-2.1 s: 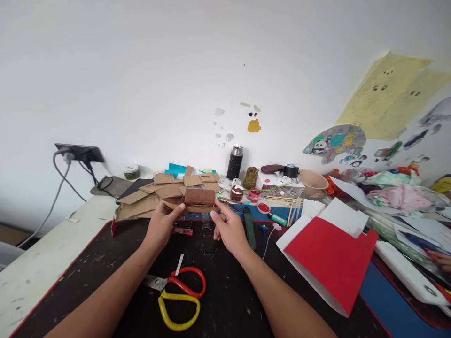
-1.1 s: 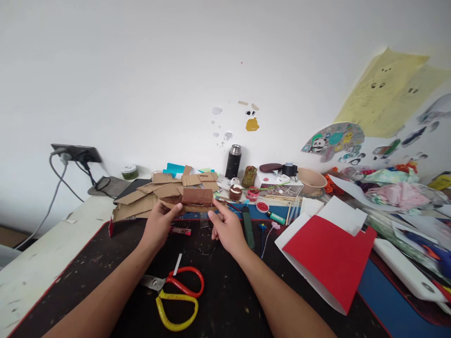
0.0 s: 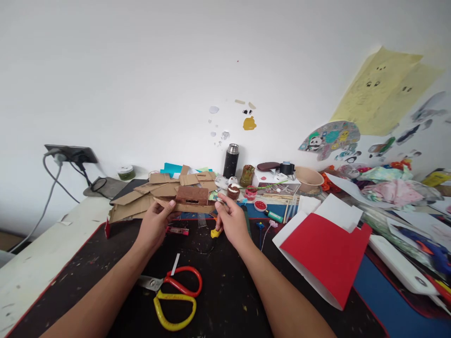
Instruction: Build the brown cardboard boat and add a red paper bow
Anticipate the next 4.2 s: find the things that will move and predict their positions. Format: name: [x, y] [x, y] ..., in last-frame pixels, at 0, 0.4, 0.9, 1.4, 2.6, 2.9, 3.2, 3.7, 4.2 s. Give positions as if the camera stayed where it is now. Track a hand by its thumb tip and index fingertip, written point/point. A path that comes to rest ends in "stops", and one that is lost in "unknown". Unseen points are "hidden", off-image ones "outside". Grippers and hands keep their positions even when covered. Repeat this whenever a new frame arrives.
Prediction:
brown cardboard boat: [192, 199] [194, 202] [195, 202] [197, 204] [176, 197] [170, 202] [178, 210] [183, 218] [184, 220]
left hand: [176, 199]/[173, 198] [178, 200]/[176, 197] [179, 201]/[177, 197] [182, 202]/[179, 198] [159, 193]/[163, 194] [159, 197]/[168, 192] [170, 200]/[180, 198] [177, 203]/[188, 203] [179, 202]/[186, 201]
right hand: [214, 201]/[214, 194] [212, 204]/[211, 196] [208, 207]/[209, 196] [211, 204]/[212, 195] [222, 195]/[218, 194] [210, 202]/[205, 207] [203, 207]/[199, 214] [200, 210]/[197, 216] [201, 209]/[198, 217]

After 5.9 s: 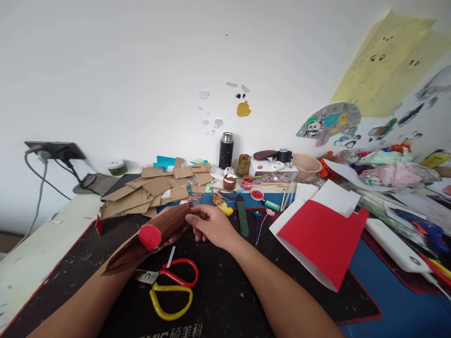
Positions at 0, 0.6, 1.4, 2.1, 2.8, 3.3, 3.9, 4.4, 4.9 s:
brown cardboard boat: [159, 232] [189, 198] [189, 199] [183, 197] [188, 203] [189, 203] [183, 193] [175, 189] [179, 190]
right hand: [181, 216]/[184, 215] [204, 193]/[212, 204] [203, 196]/[208, 205] [208, 190]/[211, 197] [195, 199]/[203, 206] [198, 198]/[203, 207] [199, 196]/[205, 208] [195, 200]/[202, 212] [193, 203]/[200, 214]

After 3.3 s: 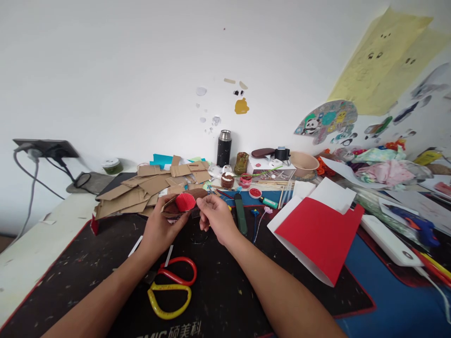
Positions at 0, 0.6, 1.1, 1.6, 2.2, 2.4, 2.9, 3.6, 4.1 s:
brown cardboard boat: [186, 202] [180, 192] [173, 188] [176, 189] stops
left hand: [191, 211]/[179, 198] [178, 197]/[170, 193] [166, 188]/[163, 191] [170, 190]/[167, 189] [174, 193]/[171, 191] [175, 194]/[171, 193] [175, 195]/[169, 194] [174, 195]/[168, 193] [174, 199]/[172, 193]
right hand: [195, 196]/[201, 206] [197, 194]/[202, 206] [193, 199]/[200, 211] [190, 201]/[198, 213] [188, 204]/[196, 215] [187, 206]/[195, 216] [184, 210]/[194, 220] [191, 201]/[197, 209] [212, 184]/[209, 198]

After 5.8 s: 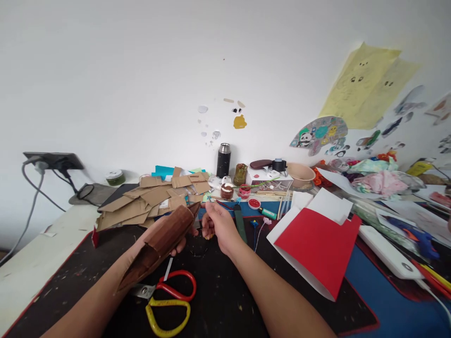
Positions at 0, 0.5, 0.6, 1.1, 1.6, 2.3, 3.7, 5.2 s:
brown cardboard boat: [166, 238] [165, 242] [172, 236] [191, 212] [192, 204] [189, 200] [178, 195] [179, 196]
right hand: [205, 200]/[202, 211] [200, 204]/[203, 215] [204, 202]/[209, 213] [219, 193]/[225, 205] [221, 190]/[224, 203] [217, 192]/[219, 206] [199, 205]/[199, 212] [194, 211]/[194, 214]

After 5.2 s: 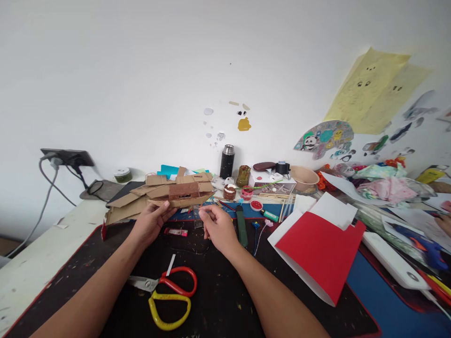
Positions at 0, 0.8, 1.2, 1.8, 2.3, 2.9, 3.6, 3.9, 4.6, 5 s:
brown cardboard boat: [183, 194] [184, 195] [185, 193] [192, 205] [203, 202] [192, 215] [181, 204] [181, 202] [185, 201] [178, 198]
left hand: [172, 200]/[168, 200] [173, 201]/[168, 201] [174, 201]/[169, 199] [194, 224]/[176, 207] [190, 225]/[193, 212] [181, 208]/[182, 202] [172, 200]/[172, 195] [171, 198]/[171, 196] [171, 199]/[171, 197] [164, 197]/[162, 194]
right hand: [198, 210]/[197, 213] [196, 213]/[195, 215] [196, 212]/[195, 213] [198, 206]/[198, 214] [207, 206]/[209, 214] [198, 211]/[202, 222] [203, 204]/[199, 219] [203, 205]/[204, 214] [211, 197]/[211, 209] [218, 193]/[214, 203]

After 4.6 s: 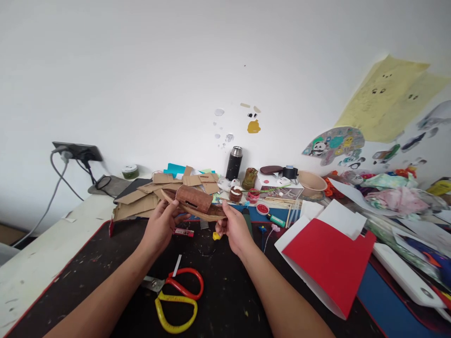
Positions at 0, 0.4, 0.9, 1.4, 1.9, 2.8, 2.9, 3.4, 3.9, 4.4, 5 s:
brown cardboard boat: [193, 202] [186, 198] [194, 202] [198, 205] [197, 205] [201, 207] [200, 207] [200, 207] [199, 206] [194, 197] [196, 197]
left hand: [180, 199]/[179, 196] [174, 196]/[171, 193] [186, 203]/[179, 197] [193, 210]/[185, 201] [189, 211]/[180, 196] [194, 215]/[187, 200] [194, 215]/[187, 200] [194, 216]/[186, 202] [195, 214]/[188, 201] [186, 206]/[173, 197] [188, 206]/[182, 197]
right hand: [220, 199]/[218, 211] [228, 196]/[222, 204] [219, 201]/[219, 213] [220, 201]/[224, 216] [222, 199]/[223, 211] [210, 207]/[215, 215] [211, 207]/[215, 215] [212, 206]/[214, 215] [212, 205]/[213, 215] [215, 203]/[216, 216] [212, 205]/[214, 217]

